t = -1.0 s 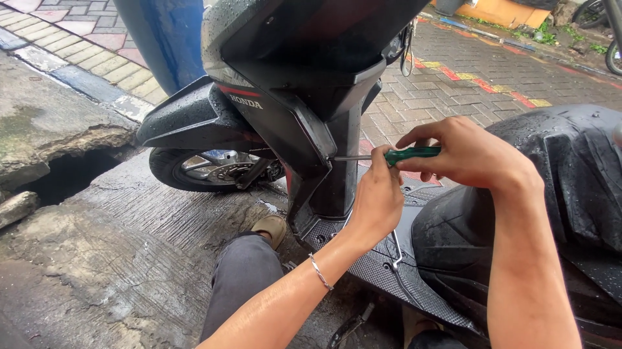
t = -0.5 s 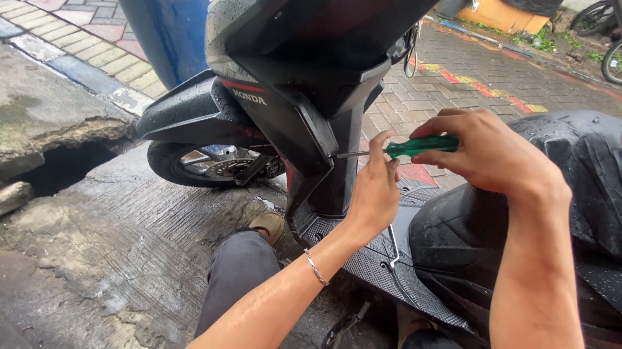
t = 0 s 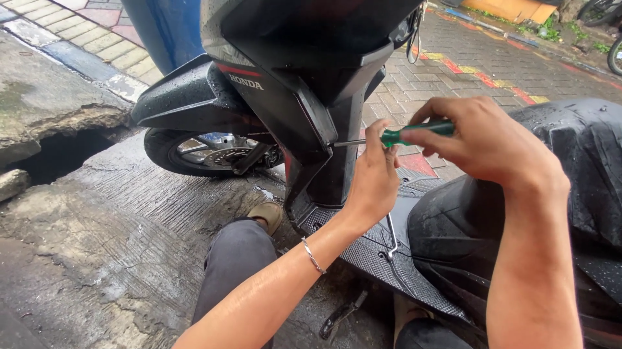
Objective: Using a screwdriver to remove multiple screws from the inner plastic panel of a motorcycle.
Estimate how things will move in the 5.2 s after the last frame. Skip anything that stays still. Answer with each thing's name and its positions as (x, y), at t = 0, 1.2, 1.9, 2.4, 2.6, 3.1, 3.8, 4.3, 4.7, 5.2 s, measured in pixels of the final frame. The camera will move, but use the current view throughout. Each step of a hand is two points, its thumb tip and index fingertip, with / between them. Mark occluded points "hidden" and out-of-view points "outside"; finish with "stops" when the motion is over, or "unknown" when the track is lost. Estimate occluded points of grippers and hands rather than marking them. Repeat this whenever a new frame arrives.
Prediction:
left hand: (395, 147)/(392, 121) (385, 150)/(391, 129) (394, 145)/(398, 119) (402, 153)/(405, 119) (404, 151)/(401, 122) (397, 162)/(390, 126) (350, 238)/(364, 238) (346, 246)/(363, 246) (345, 250)/(368, 246) (360, 257)/(377, 257)
right hand: (403, 130)/(412, 128) (411, 150)/(413, 116) (404, 115)/(414, 118) (412, 137)/(416, 121) (408, 138)/(410, 121) (398, 144)/(398, 122) (390, 146)/(403, 135) (411, 153)/(411, 136) (399, 149)/(406, 133) (395, 139)/(407, 135)

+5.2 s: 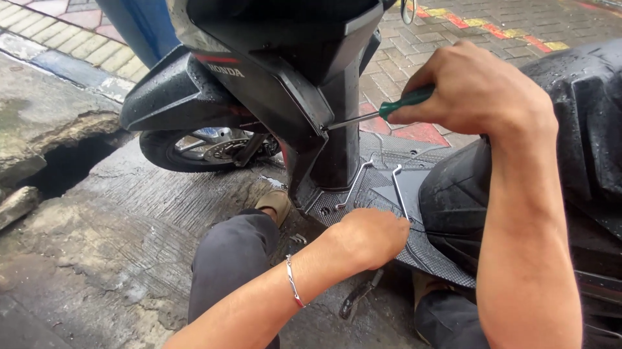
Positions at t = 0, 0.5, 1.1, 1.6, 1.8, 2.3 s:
green-handled screwdriver: (385, 111) (382, 113) (370, 110) (366, 118) (372, 115) (384, 119)
left hand: (369, 244)/(388, 243) (395, 249)/(411, 253) (390, 237)/(404, 243) (364, 251)/(378, 248) (363, 249)/(374, 255) (379, 252)/(392, 257)
right hand: (394, 117)/(408, 111) (384, 120)/(422, 126) (361, 130)/(403, 107) (362, 137)/(405, 113) (372, 141)/(415, 115) (373, 134)/(414, 125)

